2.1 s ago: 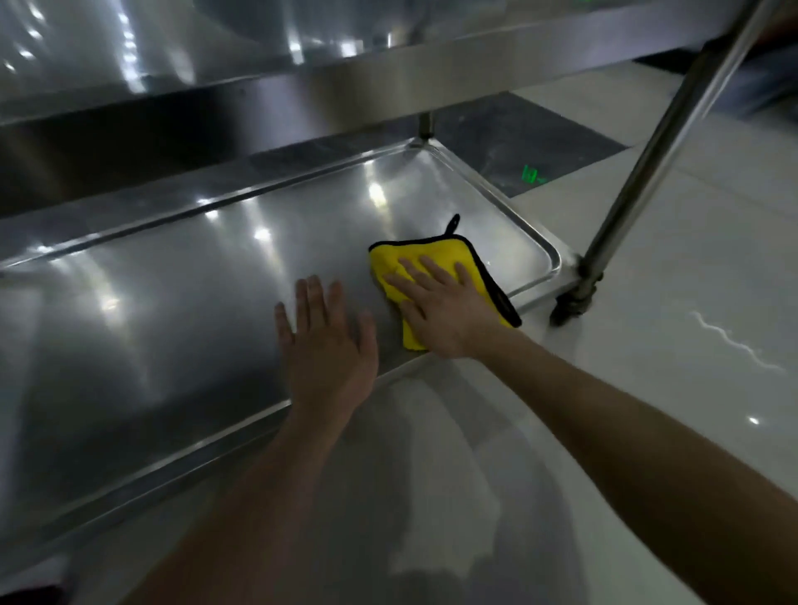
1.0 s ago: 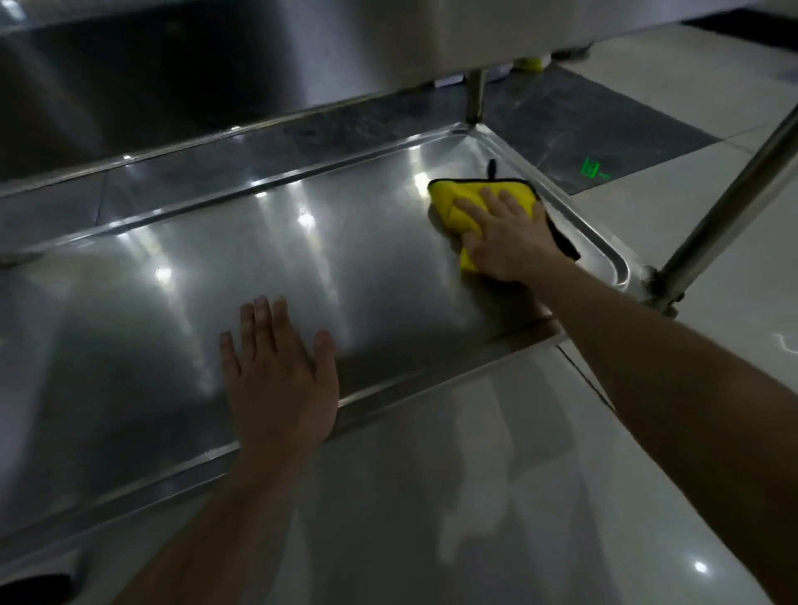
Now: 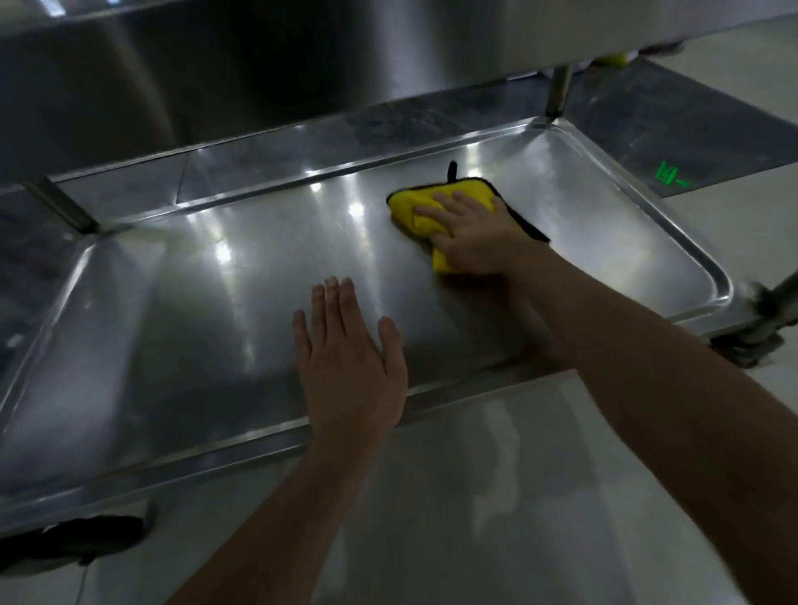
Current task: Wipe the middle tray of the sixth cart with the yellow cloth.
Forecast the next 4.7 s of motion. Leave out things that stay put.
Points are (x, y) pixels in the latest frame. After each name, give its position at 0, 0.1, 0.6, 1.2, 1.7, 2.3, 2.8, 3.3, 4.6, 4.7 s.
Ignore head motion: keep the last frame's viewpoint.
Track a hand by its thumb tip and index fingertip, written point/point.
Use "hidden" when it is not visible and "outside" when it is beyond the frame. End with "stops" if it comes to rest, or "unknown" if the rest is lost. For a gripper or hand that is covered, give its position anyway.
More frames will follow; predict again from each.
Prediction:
yellow cloth with black trim: (456, 218) (431, 197) (459, 350) (304, 305) (215, 308) (251, 386) (173, 276) (132, 404) (631, 333) (628, 333)
left hand: (379, 318)/(340, 282) (380, 318)/(341, 283) (367, 317)/(338, 285) (178, 381)/(155, 355) (149, 377)/(105, 347) (42, 395)/(19, 372) (38, 406)/outside (29, 407)/outside (377, 341)/(339, 307) (466, 303)/(424, 272)
right hand: (432, 233)/(420, 205) (400, 212)/(392, 186) (424, 381)/(400, 342) (268, 326)/(252, 296) (184, 332)/(164, 313) (221, 420)/(195, 393) (131, 295)/(123, 277) (74, 452)/(84, 411) (616, 382)/(584, 326) (612, 377)/(580, 322)

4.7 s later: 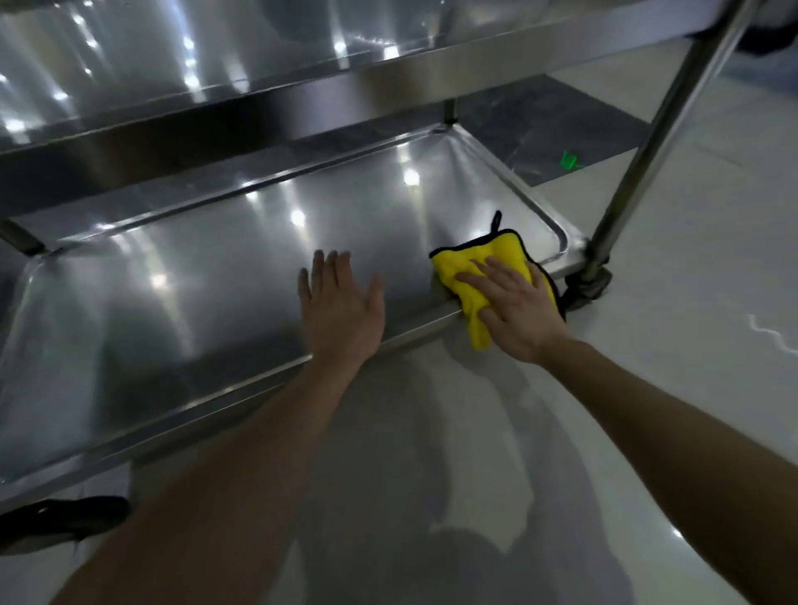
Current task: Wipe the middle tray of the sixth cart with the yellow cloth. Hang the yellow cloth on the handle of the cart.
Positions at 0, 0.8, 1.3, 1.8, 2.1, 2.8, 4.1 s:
yellow cloth with black trim: (491, 278) (456, 187) (455, 276) (401, 202) (381, 213) (308, 348) hidden
left hand: (374, 271)/(342, 253) (389, 267)/(354, 248) (356, 268)/(328, 246) (322, 286)/(287, 272) (326, 283)/(290, 264) (188, 331)/(169, 315) unknown
right hand: (483, 310)/(462, 277) (432, 197)/(422, 180) (440, 290)/(418, 261) (379, 207)/(368, 191) (357, 221)/(347, 207) (297, 390)/(250, 360) unknown

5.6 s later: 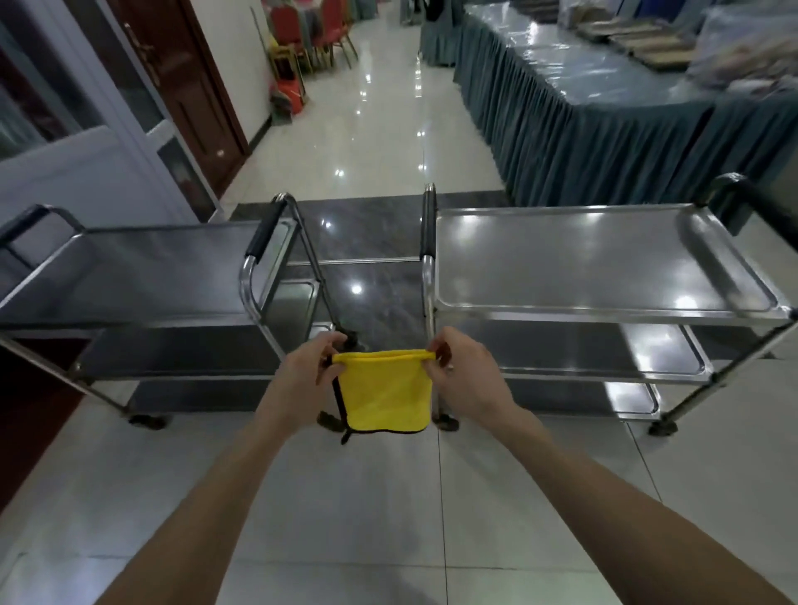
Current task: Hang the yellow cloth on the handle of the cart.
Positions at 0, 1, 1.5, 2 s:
yellow cloth with black trim: (385, 392) (189, 251) (236, 213) (272, 242)
left hand: (340, 365)/(344, 339) (167, 224)/(171, 220) (232, 185)/(240, 184) (246, 232)/(244, 240)
right hand: (428, 360)/(432, 356) (212, 250)/(219, 247) (248, 226)/(254, 225) (295, 250)/(299, 259)

